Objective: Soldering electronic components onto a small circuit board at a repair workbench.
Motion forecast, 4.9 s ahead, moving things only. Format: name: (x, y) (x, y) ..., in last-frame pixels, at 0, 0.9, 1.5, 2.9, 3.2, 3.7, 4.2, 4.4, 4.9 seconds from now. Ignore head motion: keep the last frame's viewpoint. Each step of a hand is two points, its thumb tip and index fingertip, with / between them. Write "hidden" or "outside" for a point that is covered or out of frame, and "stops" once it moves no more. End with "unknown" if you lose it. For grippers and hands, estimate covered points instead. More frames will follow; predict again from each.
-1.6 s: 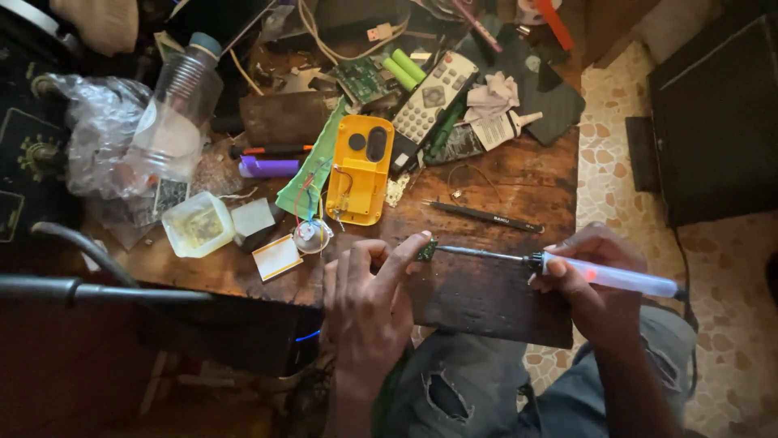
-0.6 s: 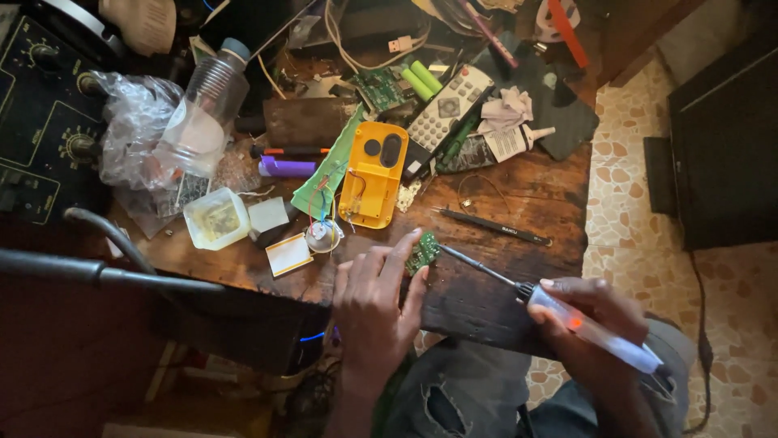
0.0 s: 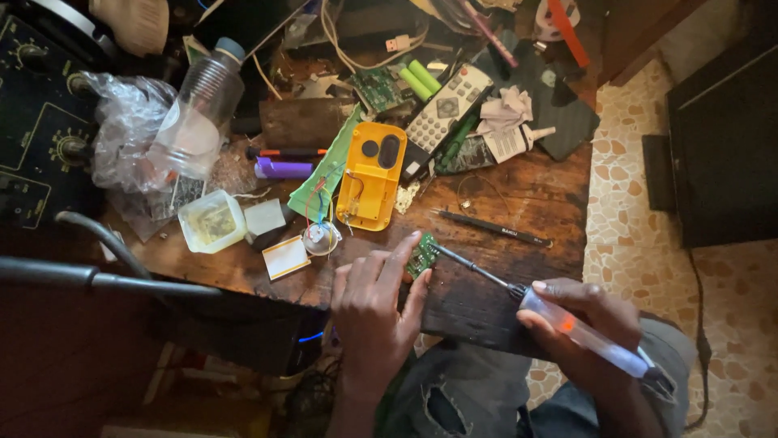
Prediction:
soldering iron with translucent blue handle: (548, 313) (547, 315) (550, 316) (575, 290) stops
small green circuit board: (422, 255) (423, 256) (425, 255) (432, 254) stops
left hand: (427, 270)/(418, 234) (429, 269)/(419, 235) (429, 271)/(420, 235) (418, 271)/(429, 238) (414, 269)/(430, 239) (407, 275)/(431, 240) (408, 274)/(433, 240) (410, 273)/(433, 240) (410, 268)/(436, 241)
right hand: (523, 319)/(544, 291) (524, 320)/(543, 296) (525, 320)/(542, 296) (561, 288)/(568, 278) stops

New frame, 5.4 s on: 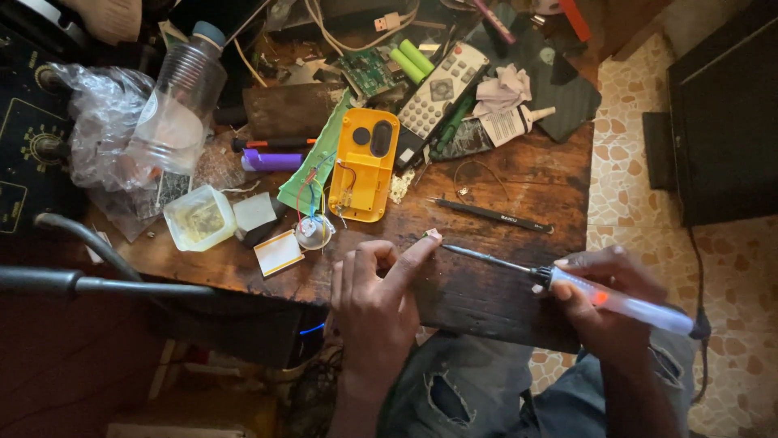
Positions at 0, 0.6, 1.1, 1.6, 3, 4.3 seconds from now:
left hand: (404, 262)/(434, 235) (404, 268)/(432, 236) (403, 271)/(435, 236) (407, 269)/(435, 236) (408, 266)/(433, 233) (409, 264)/(413, 223)

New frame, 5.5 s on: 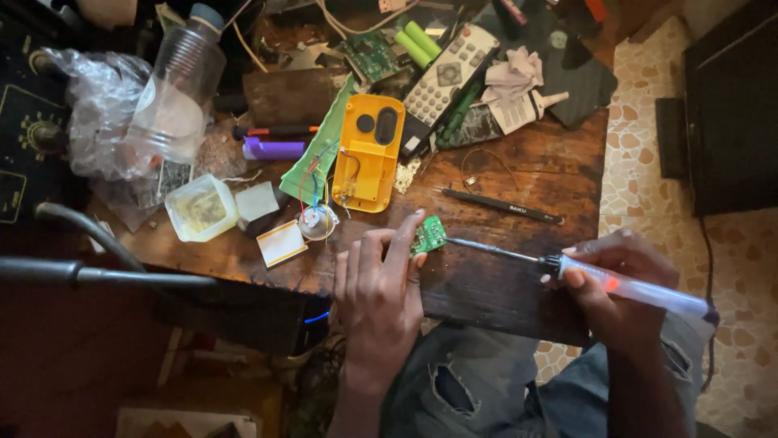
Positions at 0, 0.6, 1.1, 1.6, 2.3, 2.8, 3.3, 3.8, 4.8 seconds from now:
left hand: (423, 254)/(419, 215) (423, 254)/(420, 213) (426, 254)/(420, 214) (425, 253)/(422, 215) (417, 256)/(434, 223) (419, 256)/(436, 224) (414, 260)/(437, 226) (405, 272)/(437, 227) (411, 265)/(437, 225)

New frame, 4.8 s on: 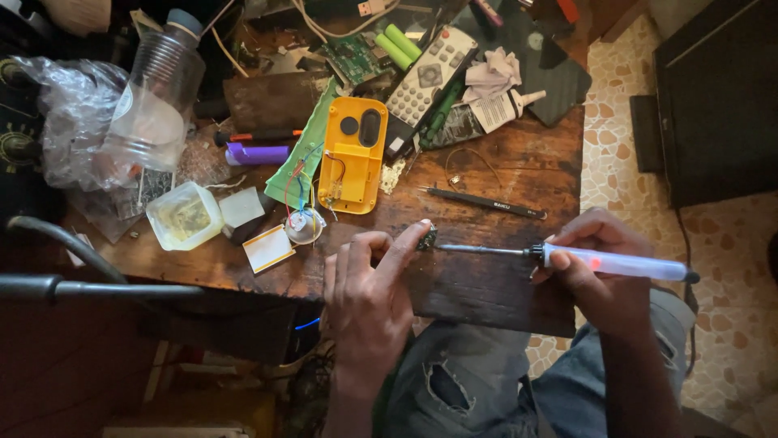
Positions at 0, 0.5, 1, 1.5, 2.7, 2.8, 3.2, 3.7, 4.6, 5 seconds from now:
soldering iron with translucent blue handle: (569, 258) (566, 257) (568, 255) (566, 252) (566, 250) (567, 250) (566, 245) (570, 245) (675, 216) (737, 241)
small green circuit board: (427, 238) (426, 238) (426, 239) (425, 239) (425, 240) (425, 240) (425, 240) (425, 240) (423, 254) (417, 239)
left hand: (398, 264)/(422, 223) (397, 265)/(423, 224) (396, 263)/(422, 223) (395, 266)/(422, 223) (393, 263)/(421, 223) (393, 265)/(421, 224) (391, 268)/(421, 224) (391, 269)/(421, 226) (399, 293)/(419, 225) (399, 265)/(414, 218)
right hand: (547, 252)/(554, 248) (542, 252)/(552, 247) (548, 249)/(556, 247) (544, 247)/(552, 246) (546, 244)/(554, 241) (545, 245)/(555, 242) (545, 238)/(554, 238) (556, 241)/(561, 242) (673, 189)/(661, 210) (722, 256)/(678, 246)

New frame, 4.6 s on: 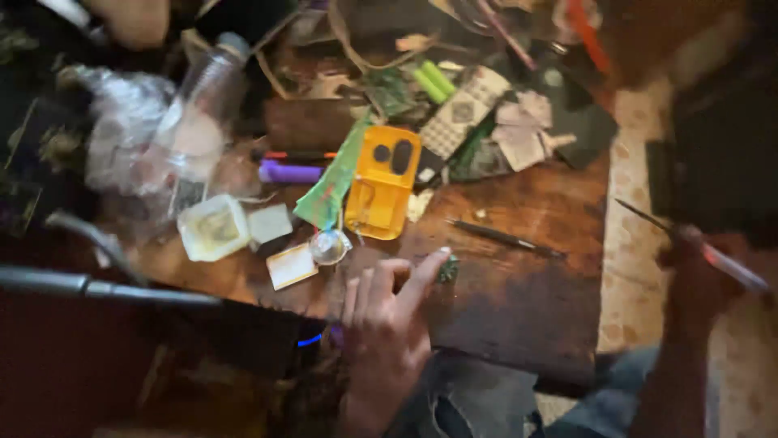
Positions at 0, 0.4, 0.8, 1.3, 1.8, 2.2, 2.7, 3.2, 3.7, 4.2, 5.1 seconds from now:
soldering iron with translucent blue handle: (695, 246) (760, 276) (595, 265) (593, 270) (596, 271) stops
small green circuit board: (447, 268) (442, 252) (448, 256) (448, 258) stops
left hand: (420, 304)/(446, 239) (422, 277)/(441, 231) (409, 286)/(442, 237) (410, 285)/(444, 239) (410, 288)/(444, 235) (408, 277)/(449, 237) (415, 275)/(452, 241) (410, 279)/(452, 240) (418, 276)/(455, 241) (413, 276)/(453, 241) (419, 280)/(452, 240)
right hand: (694, 219)/(681, 239) (744, 290)/(697, 277) (576, 258)/(588, 262) (570, 257)/(582, 264) (573, 258)/(583, 264) (572, 261)/(583, 263) (569, 263)/(582, 267) (570, 264)/(580, 266) (569, 259)/(582, 266) (571, 261)/(584, 265) (573, 265)/(581, 266)

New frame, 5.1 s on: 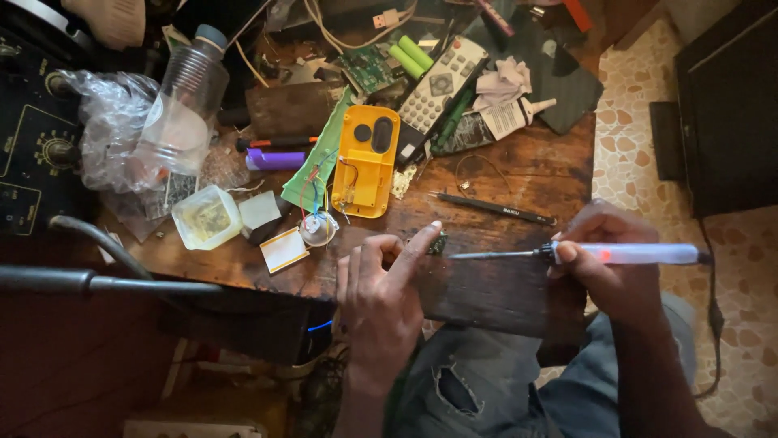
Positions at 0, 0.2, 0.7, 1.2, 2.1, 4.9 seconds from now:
small green circuit board: (436, 245) (436, 243) (437, 245) (437, 245) (437, 244) (442, 266)
left hand: (405, 267)/(434, 226) (403, 270)/(432, 222) (401, 268)/(435, 227) (403, 269)/(435, 227) (401, 269)/(433, 226) (413, 259)/(409, 298)

